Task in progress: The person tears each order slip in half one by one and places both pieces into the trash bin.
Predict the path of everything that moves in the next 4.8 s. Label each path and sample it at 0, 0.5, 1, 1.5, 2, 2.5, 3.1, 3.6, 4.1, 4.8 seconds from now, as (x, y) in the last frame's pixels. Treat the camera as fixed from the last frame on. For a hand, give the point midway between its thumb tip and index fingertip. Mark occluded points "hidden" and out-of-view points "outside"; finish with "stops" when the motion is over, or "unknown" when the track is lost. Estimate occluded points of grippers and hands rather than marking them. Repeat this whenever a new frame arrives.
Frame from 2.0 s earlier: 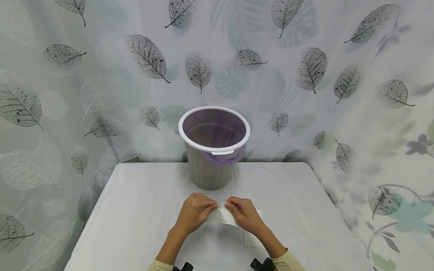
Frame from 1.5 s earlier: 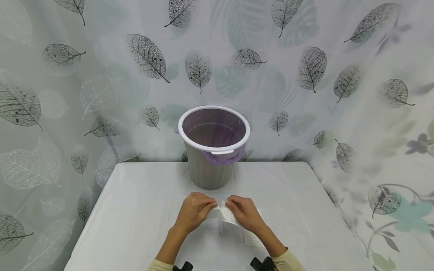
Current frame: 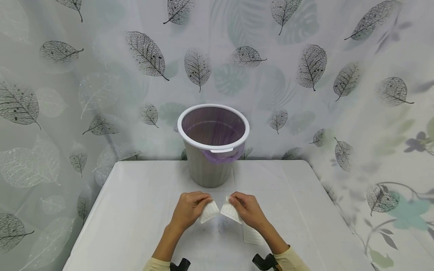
white paper order slip: (227, 211) (226, 211) (231, 203) (229, 174) (225, 150) (222, 133) (222, 132) hidden hidden hidden
left hand: (214, 200) (213, 199) (210, 191) (207, 163) (209, 142) (205, 125) (206, 122) (210, 128) (208, 125) (206, 146)
right hand: (230, 201) (230, 201) (234, 192) (235, 164) (230, 138) (228, 121) (225, 122) (225, 123) (236, 134) (243, 163)

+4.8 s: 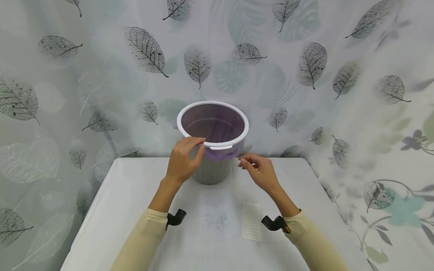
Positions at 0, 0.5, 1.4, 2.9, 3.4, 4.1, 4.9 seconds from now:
white paper order slip: (252, 220) (252, 220) (252, 220) (252, 220) (255, 220) (239, 212) (222, 218)
left hand: (205, 144) (205, 162) (204, 186) (205, 198) (205, 198) (219, 203) (223, 198)
right hand: (242, 160) (243, 175) (246, 196) (256, 214) (255, 214) (243, 205) (226, 205)

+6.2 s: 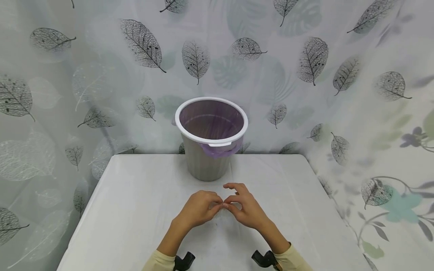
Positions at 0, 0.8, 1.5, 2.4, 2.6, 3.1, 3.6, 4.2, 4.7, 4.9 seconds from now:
white paper order slip: (223, 211) (225, 212) (224, 207) (226, 204) (226, 204) (226, 204) (227, 203) (230, 201) stops
left hand: (226, 207) (225, 205) (223, 201) (222, 197) (222, 197) (221, 195) (218, 194) stops
right hand: (225, 207) (224, 204) (227, 198) (230, 193) (231, 193) (231, 192) (232, 190) stops

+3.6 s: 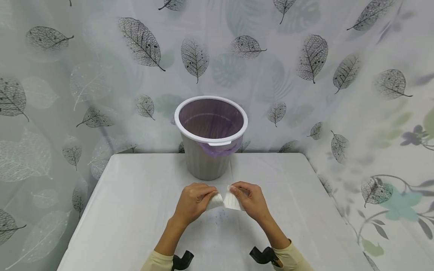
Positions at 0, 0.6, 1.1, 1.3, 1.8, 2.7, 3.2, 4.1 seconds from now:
white paper order slip: (227, 202) (230, 200) (231, 198) (232, 198) (235, 199) (235, 168) (226, 140) (221, 123)
left hand: (218, 193) (218, 193) (217, 193) (217, 192) (214, 190) (203, 161) (204, 132) (202, 112)
right hand: (232, 189) (234, 189) (234, 189) (234, 189) (236, 188) (237, 155) (229, 127) (221, 113)

